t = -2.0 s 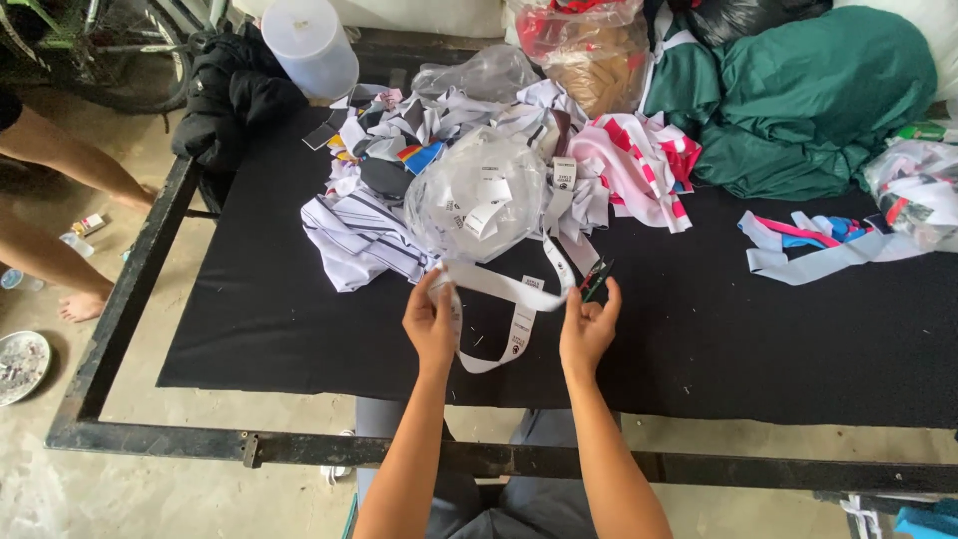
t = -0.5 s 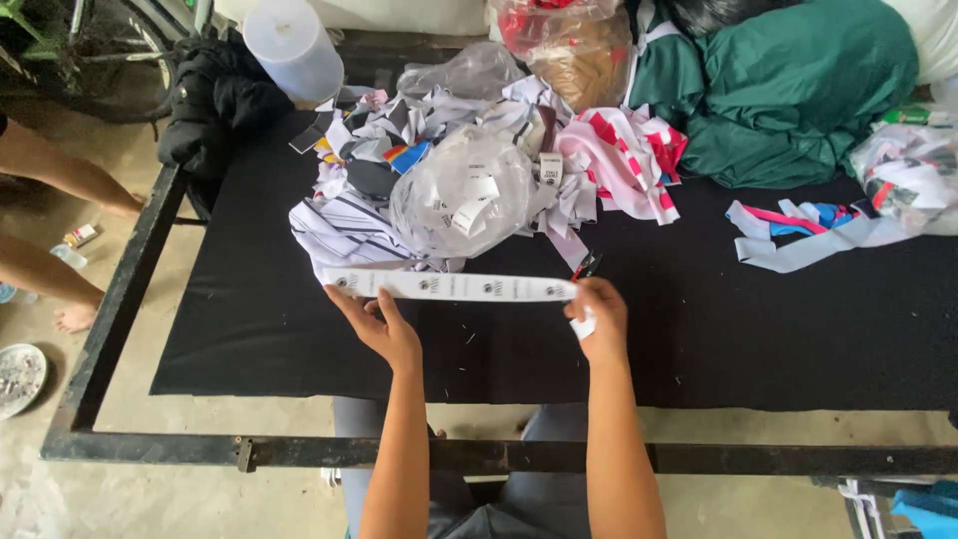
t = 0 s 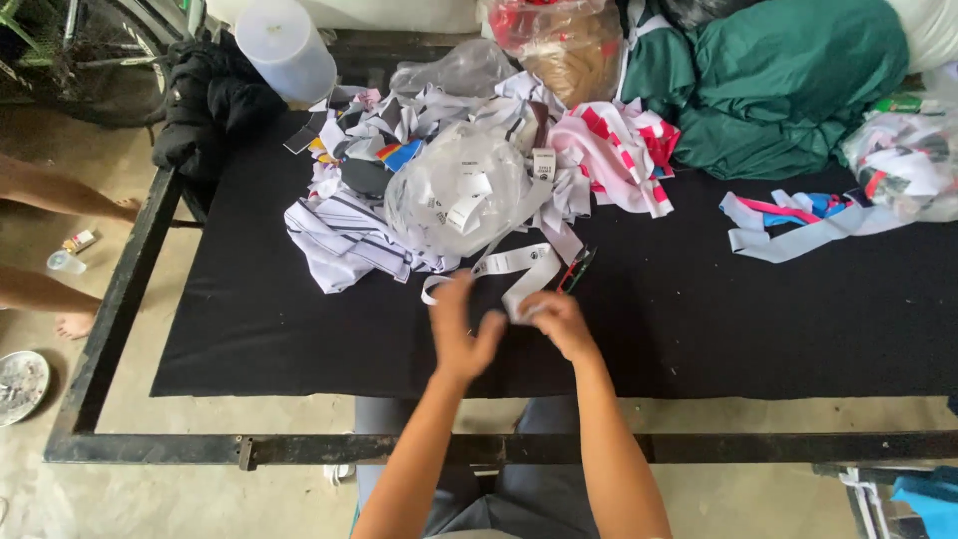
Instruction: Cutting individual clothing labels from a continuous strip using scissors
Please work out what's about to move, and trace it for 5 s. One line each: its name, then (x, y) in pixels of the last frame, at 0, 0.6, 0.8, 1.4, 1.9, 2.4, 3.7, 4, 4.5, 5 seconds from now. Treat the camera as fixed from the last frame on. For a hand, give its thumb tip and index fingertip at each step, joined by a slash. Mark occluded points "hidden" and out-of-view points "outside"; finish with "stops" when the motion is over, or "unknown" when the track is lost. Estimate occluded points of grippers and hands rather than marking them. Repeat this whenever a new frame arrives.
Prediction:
white printed label strip: (506, 269) (498, 305) (493, 305) (487, 305) (497, 300) (474, 301) (468, 299) (466, 301) (465, 303) (458, 300)
left hand: (494, 313)/(471, 281) (484, 301)/(486, 298) (489, 305)/(484, 289) (497, 318)/(485, 320) (465, 296)/(455, 300) (479, 306)/(465, 273) (500, 324)/(482, 342) (499, 329)/(482, 344) (503, 335)/(487, 350) (478, 316)/(463, 340)
right hand: (535, 318)/(527, 306) (582, 281)/(601, 270) (574, 280)/(596, 267) (548, 287)/(559, 282) (630, 288)/(639, 290) (541, 297)/(532, 307) (560, 295)/(566, 294) (571, 296)/(572, 296) (602, 294)/(589, 303) (580, 281)/(571, 267)

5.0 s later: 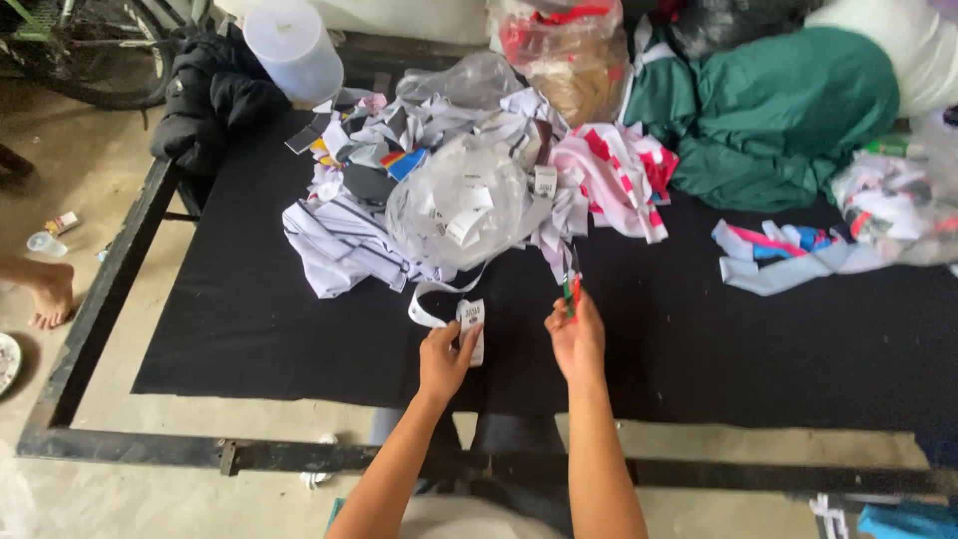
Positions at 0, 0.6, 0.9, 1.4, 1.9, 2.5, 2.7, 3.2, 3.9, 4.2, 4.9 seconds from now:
white printed label strip: (455, 310) (469, 317) (480, 323) (480, 330) (486, 332) (455, 326) (456, 325) (483, 316) (461, 321) (468, 327) (479, 332)
red and green thread snips: (572, 292) (540, 316) (559, 306) (566, 311) (581, 295) (544, 301) (529, 319) (528, 299) (529, 320) (524, 328) (516, 334)
left hand: (475, 327)/(458, 351) (496, 338)/(479, 357) (502, 347)/(491, 343) (497, 350)/(497, 322) (500, 352)/(508, 341) (461, 311)/(462, 296) (465, 319)/(466, 295) (498, 350)/(513, 326) (477, 329)/(477, 298) (485, 332)/(484, 298) (499, 350)/(502, 311)
right hand: (577, 297)/(569, 283) (499, 331)/(498, 327) (514, 314)/(516, 313) (523, 310)/(528, 312) (537, 293)/(542, 289) (535, 296)/(531, 293) (516, 310)/(516, 308) (493, 303)/(511, 321) (544, 304)/(531, 333) (536, 309)/(536, 341) (527, 314)/(529, 348)

